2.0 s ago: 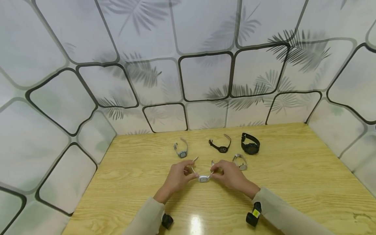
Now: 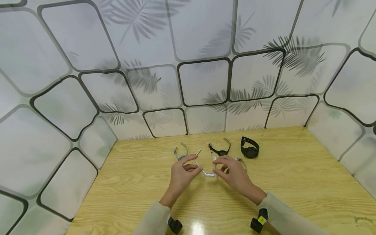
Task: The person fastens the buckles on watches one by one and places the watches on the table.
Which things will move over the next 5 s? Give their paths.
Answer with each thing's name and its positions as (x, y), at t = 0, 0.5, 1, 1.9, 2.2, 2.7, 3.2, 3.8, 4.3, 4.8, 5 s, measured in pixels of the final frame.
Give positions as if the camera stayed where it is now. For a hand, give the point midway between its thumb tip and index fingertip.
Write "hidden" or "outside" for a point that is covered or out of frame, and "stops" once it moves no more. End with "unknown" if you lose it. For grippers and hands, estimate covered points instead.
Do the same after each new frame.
white wristwatch: (209, 174) (210, 173) (210, 173) (210, 177) (210, 178) (211, 182) stops
left hand: (200, 162) (201, 161) (201, 161) (202, 165) (202, 165) (203, 165) (200, 161) (201, 165) (204, 168) stops
right hand: (213, 167) (212, 162) (213, 160) (212, 156) (211, 159) (211, 161) (211, 163) (211, 163) (209, 167) (207, 171) (206, 172)

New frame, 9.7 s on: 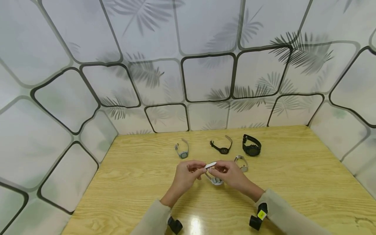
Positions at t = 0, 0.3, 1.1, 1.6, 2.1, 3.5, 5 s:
left hand: (207, 167) (206, 166) (208, 165) (208, 165) (205, 162) stops

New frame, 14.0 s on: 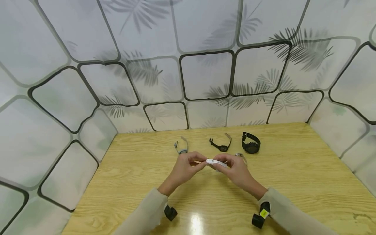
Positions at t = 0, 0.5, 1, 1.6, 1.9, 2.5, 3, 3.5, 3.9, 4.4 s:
white wristwatch: (216, 163) (216, 167) (215, 167) (213, 165) (212, 166) (211, 164) (214, 166) (211, 167) (208, 170) (208, 173)

